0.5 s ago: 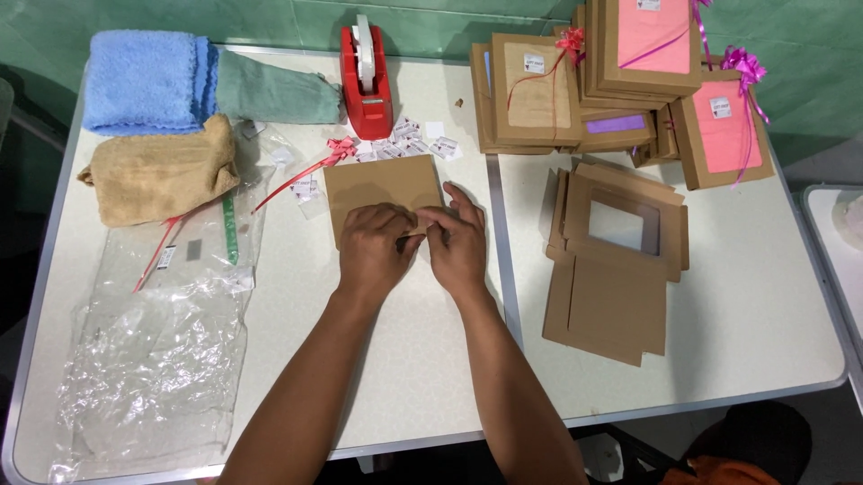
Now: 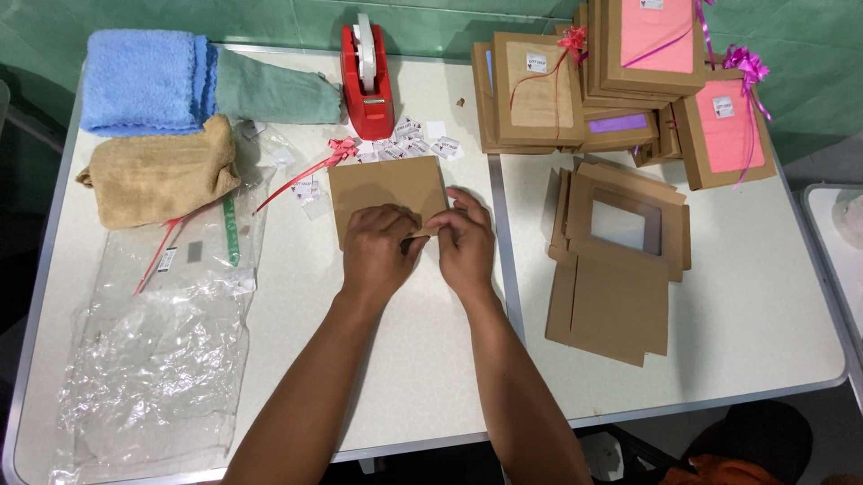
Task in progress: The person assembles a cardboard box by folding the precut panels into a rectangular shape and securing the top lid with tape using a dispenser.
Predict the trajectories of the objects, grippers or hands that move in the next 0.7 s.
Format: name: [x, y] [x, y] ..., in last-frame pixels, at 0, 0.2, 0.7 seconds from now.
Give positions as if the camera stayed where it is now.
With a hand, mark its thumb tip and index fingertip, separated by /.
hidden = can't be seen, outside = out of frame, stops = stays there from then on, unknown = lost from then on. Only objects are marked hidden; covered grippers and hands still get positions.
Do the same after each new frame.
left hand: [422, 239]/[417, 228] [421, 240]/[418, 228] [347, 207]/[352, 199]

